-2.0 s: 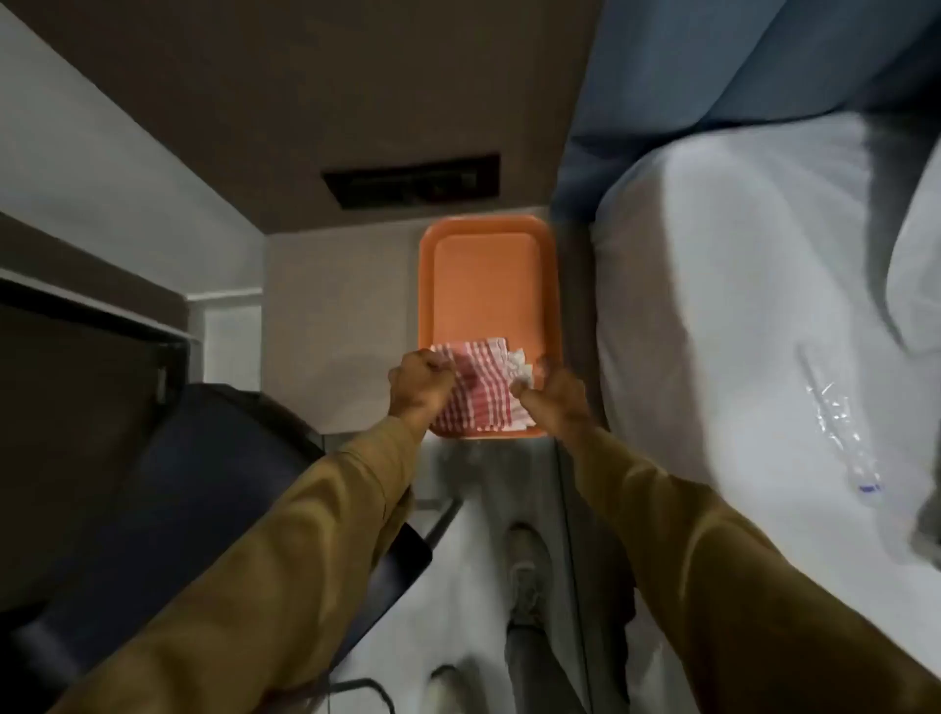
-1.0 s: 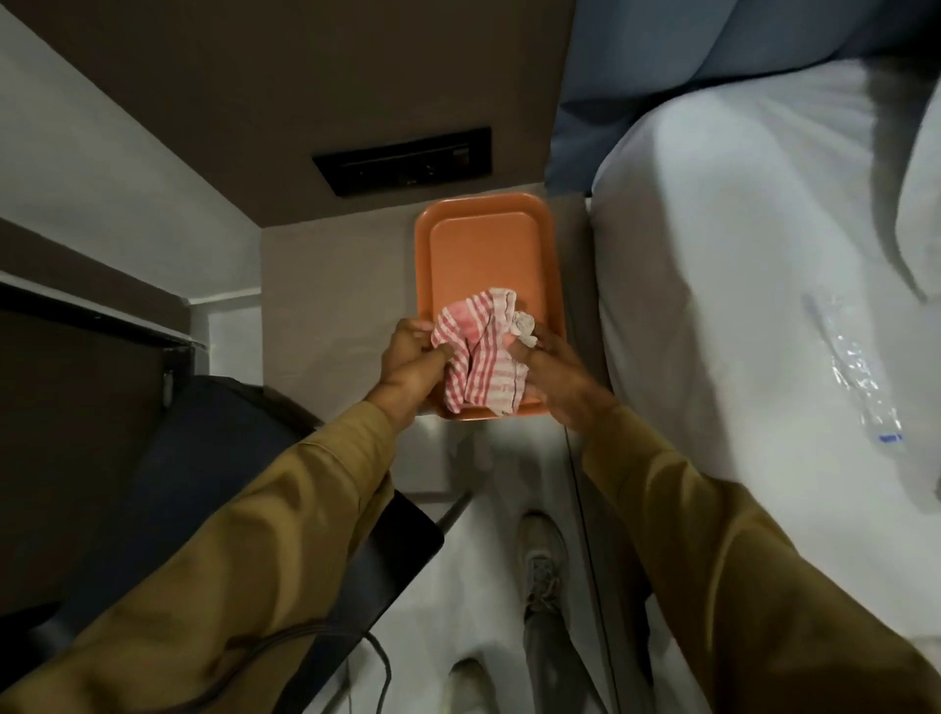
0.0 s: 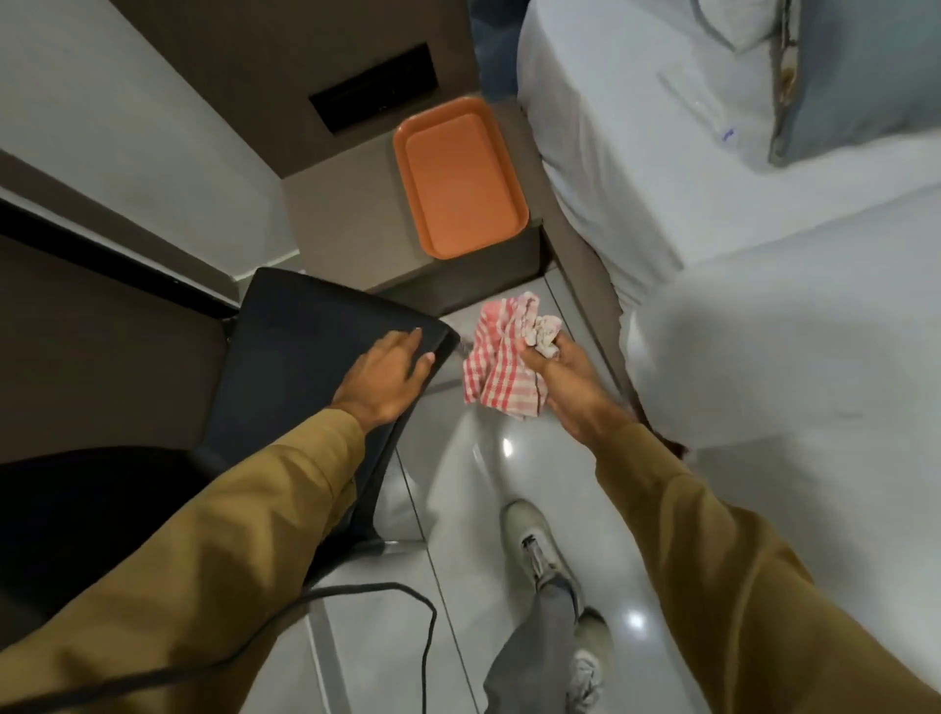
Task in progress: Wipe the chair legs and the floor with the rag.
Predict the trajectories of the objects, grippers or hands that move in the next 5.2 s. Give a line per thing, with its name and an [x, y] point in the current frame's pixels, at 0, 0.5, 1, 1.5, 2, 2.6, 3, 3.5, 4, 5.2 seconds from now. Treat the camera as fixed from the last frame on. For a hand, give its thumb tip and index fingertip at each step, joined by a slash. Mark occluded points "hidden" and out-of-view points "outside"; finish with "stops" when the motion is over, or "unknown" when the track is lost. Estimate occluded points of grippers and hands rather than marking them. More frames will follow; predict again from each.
red and white checkered rag: [507, 353] [512, 555] [446, 597] [384, 555] [378, 545] [383, 542] [388, 543] [396, 544] [398, 542] [408, 544]
left hand: [430, 356]/[415, 331] [403, 444]/[388, 402] [411, 452]/[399, 403] [408, 447]/[399, 401] [404, 442]/[394, 399] stops
right hand: [521, 347]/[519, 327] [518, 551]/[529, 531] [442, 607]/[444, 593] [373, 565]/[358, 567] [383, 559]/[377, 553] [391, 549]/[378, 545] [401, 543]/[384, 544] [408, 535]/[392, 541] [409, 538]/[391, 546] [418, 536]/[409, 544]

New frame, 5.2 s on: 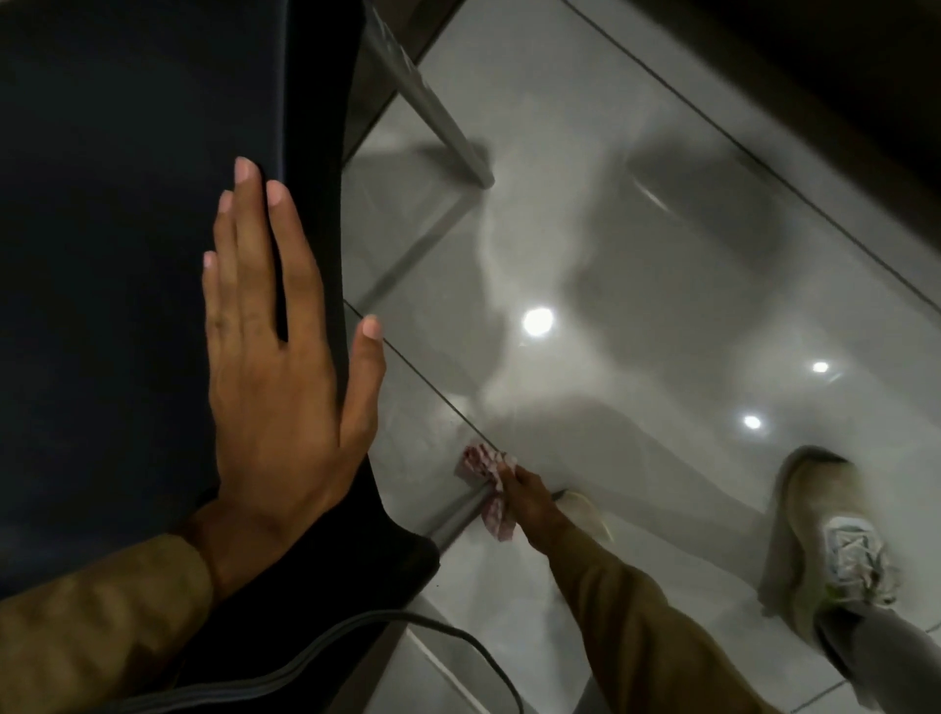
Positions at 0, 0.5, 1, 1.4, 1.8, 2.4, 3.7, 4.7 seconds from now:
red and white checkered rag: [493, 483] [489, 523] [470, 499] [441, 521] [463, 506] [547, 401] [439, 109] [455, 127]
left hand: [350, 306]/[254, 204] [360, 310]/[259, 196] [357, 309]/[259, 200] [356, 309]/[262, 197] [354, 312]/[266, 198] [279, 62]/outside outside outside
right hand: [502, 466]/[493, 481] [498, 507]/[491, 497] [484, 486]/[470, 504] [463, 519]/[444, 517] [476, 503]/[462, 505] [559, 396]/[537, 428] [452, 132]/[447, 133] [460, 121]/[461, 123]

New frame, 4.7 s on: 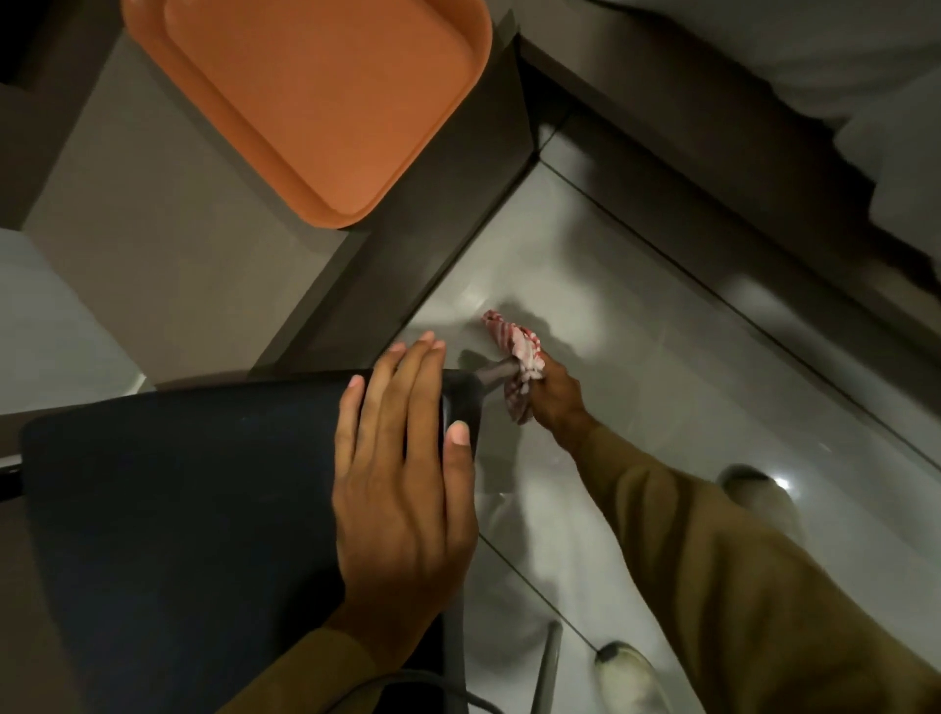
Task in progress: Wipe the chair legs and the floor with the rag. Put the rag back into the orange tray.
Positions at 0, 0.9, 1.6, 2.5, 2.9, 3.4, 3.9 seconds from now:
red and white checkered rag: [516, 358] [517, 348] [489, 371] [519, 423] [447, 116] [378, 60] [343, 68]
left hand: [441, 423]/[429, 349] [445, 422]/[432, 348] [445, 422]/[422, 351] [408, 355]/[389, 314] [367, 198]/[383, 178] [327, 138]/[318, 115] [378, 149]/[330, 110]
right hand: [523, 359]/[520, 348] [517, 363]/[515, 343] [516, 382]/[495, 374] [555, 401]/[506, 389] outside outside [375, 130]/[373, 68]

